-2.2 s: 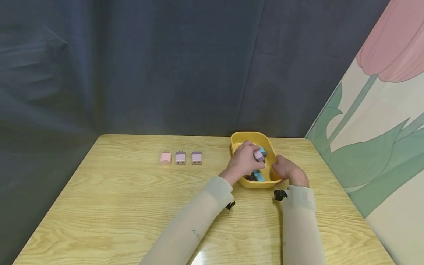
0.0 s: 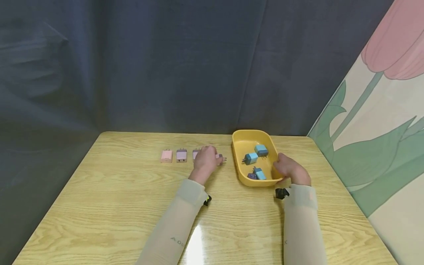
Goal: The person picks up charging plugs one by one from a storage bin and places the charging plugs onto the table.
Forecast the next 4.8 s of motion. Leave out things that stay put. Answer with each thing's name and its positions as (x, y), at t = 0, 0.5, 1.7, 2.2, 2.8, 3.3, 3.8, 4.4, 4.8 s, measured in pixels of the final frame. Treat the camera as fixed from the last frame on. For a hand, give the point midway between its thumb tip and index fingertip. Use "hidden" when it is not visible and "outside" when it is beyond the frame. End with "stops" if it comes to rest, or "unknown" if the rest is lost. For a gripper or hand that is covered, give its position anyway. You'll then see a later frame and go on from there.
left hand: (225, 159) (224, 157) (224, 156) (223, 155) (223, 156) (222, 156) (222, 155) (224, 152) (227, 148)

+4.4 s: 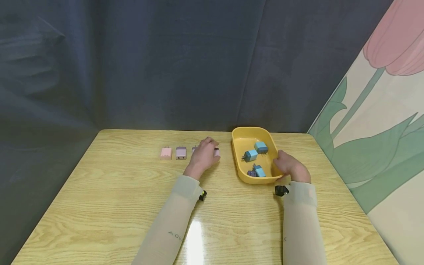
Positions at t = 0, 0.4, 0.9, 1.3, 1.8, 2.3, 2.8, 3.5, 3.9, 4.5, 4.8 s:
left hand: (224, 150) (227, 146) (249, 151) (260, 156) (263, 158) (262, 156) (260, 156) (263, 156) (263, 158) (259, 159) (259, 159)

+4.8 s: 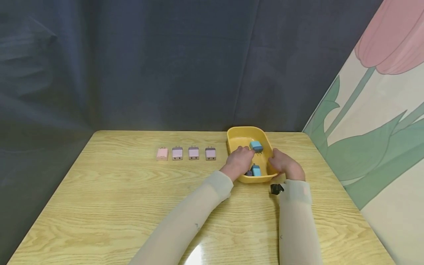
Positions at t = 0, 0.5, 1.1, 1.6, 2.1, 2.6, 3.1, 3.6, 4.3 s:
blue charging plug: hidden hidden hidden hidden hidden hidden hidden (242, 152) (224, 150)
left hand: (255, 158) (255, 158) (257, 159) (254, 156) (254, 159) (255, 157) (255, 153) (247, 149) (230, 147)

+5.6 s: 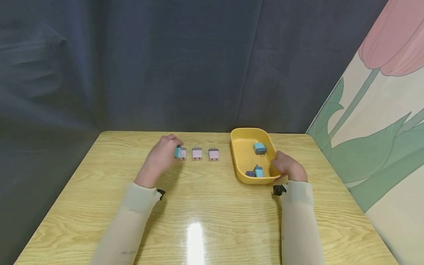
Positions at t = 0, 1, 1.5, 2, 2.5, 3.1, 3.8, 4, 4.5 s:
blue charging plug: (178, 152) (163, 165) (164, 168) (165, 169) (165, 170) (165, 170) (162, 172) (162, 172) hidden
left hand: (185, 152) (171, 164) (171, 167) (171, 170) (171, 171) (172, 168) (173, 163) (177, 157) (209, 152)

